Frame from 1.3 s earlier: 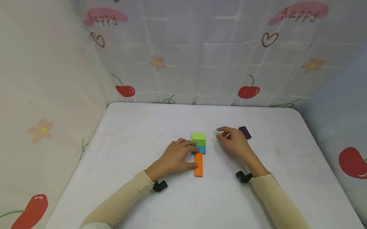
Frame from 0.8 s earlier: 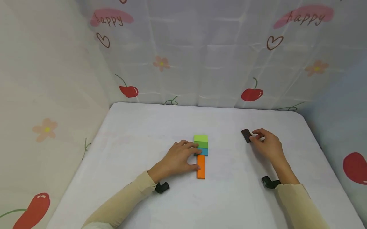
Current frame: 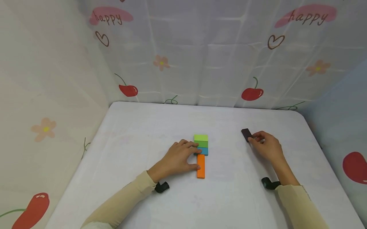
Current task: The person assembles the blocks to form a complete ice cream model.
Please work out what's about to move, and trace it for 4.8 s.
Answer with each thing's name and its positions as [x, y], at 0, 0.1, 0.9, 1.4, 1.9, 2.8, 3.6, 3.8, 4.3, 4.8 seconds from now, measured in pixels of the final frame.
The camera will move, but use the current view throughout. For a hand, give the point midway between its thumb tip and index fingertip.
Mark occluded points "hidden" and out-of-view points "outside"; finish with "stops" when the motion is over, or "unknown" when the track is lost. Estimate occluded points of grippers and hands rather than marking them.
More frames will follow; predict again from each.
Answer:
dark brown rectangular block: [247, 135] [246, 135] [243, 135] [242, 135] [238, 134] [228, 134] [219, 134] [216, 135] [211, 134] [207, 132]
right hand: [252, 138] [252, 137] [250, 136] [250, 136] [246, 135] [236, 135] [226, 135] [224, 135] [218, 134] [214, 132]

